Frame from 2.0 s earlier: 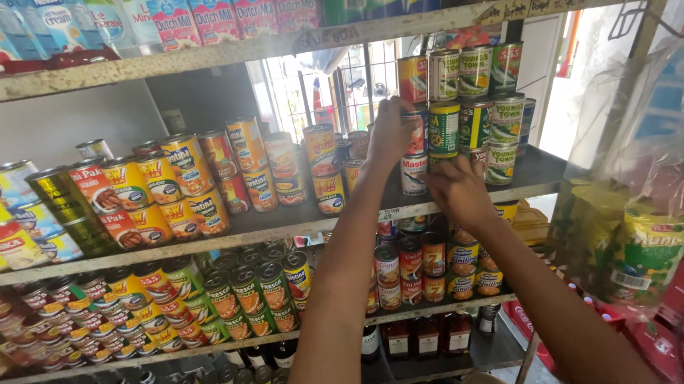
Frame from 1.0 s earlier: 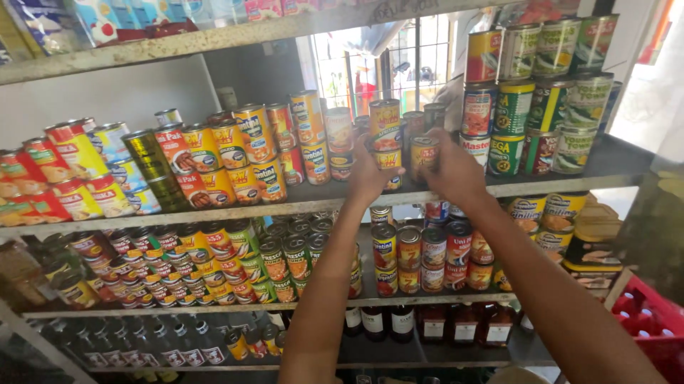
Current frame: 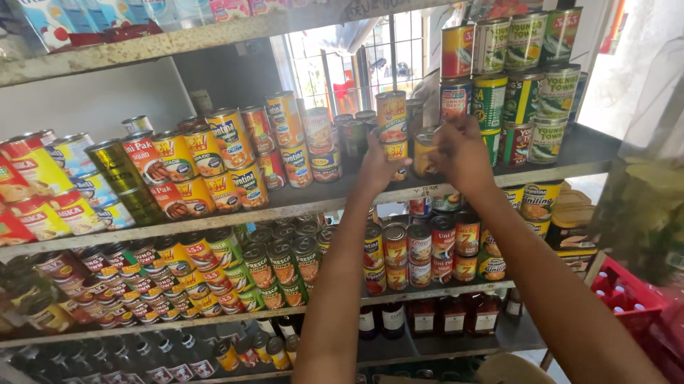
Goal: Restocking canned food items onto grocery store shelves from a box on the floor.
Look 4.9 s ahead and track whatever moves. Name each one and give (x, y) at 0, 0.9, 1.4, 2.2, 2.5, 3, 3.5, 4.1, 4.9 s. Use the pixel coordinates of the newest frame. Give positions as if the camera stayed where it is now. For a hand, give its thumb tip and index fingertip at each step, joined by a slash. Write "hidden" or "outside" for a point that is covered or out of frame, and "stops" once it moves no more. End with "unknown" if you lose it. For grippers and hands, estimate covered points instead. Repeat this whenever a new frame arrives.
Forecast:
white Century tuna can: (317, 129) (317, 129) (317, 129) (317, 124) (318, 119) (454, 95) (517, 98) (494, 75) (468, 100)
red and blue labeled can: (455, 102) (455, 102) (455, 102) (455, 102) (455, 102) hidden hidden (446, 110) (441, 108)
left hand: (411, 160)/(381, 129) (413, 160)/(389, 132) (410, 163)/(366, 132) (323, 172)/(292, 135) (325, 174)/(295, 137) (412, 116)/(408, 84) (472, 97)/(449, 66) (456, 101)/(448, 74) (446, 113)/(444, 76)
right hand: (431, 157)/(440, 139) (428, 161)/(434, 133) (415, 162)/(419, 146) (311, 143)/(326, 115) (313, 140)/(330, 112) (432, 121)/(475, 65) (506, 117)/(541, 68) (487, 96)/(506, 35) (466, 119)/(466, 71)

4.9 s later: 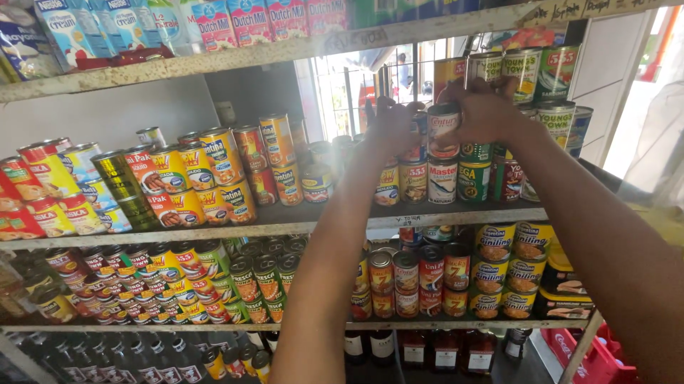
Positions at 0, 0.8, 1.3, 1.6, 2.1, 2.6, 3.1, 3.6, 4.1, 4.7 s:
left hand: (420, 141)/(420, 105) (427, 147)/(424, 111) (424, 277)/(423, 245) outside/(425, 361) outside outside outside outside outside outside
right hand: (438, 149)/(442, 101) (440, 136)/(448, 102) (425, 257)/(416, 233) (431, 373)/(420, 355) outside outside outside outside outside outside

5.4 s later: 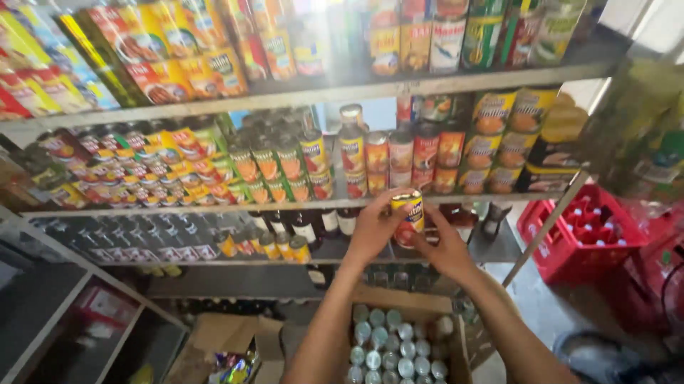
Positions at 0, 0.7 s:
yellow and red Argentina can: (407, 217) (410, 35)
left hand: (410, 210)/(411, 194) (414, 55)/(410, 12)
right hand: (411, 239)/(421, 205) (419, 65)/(438, 21)

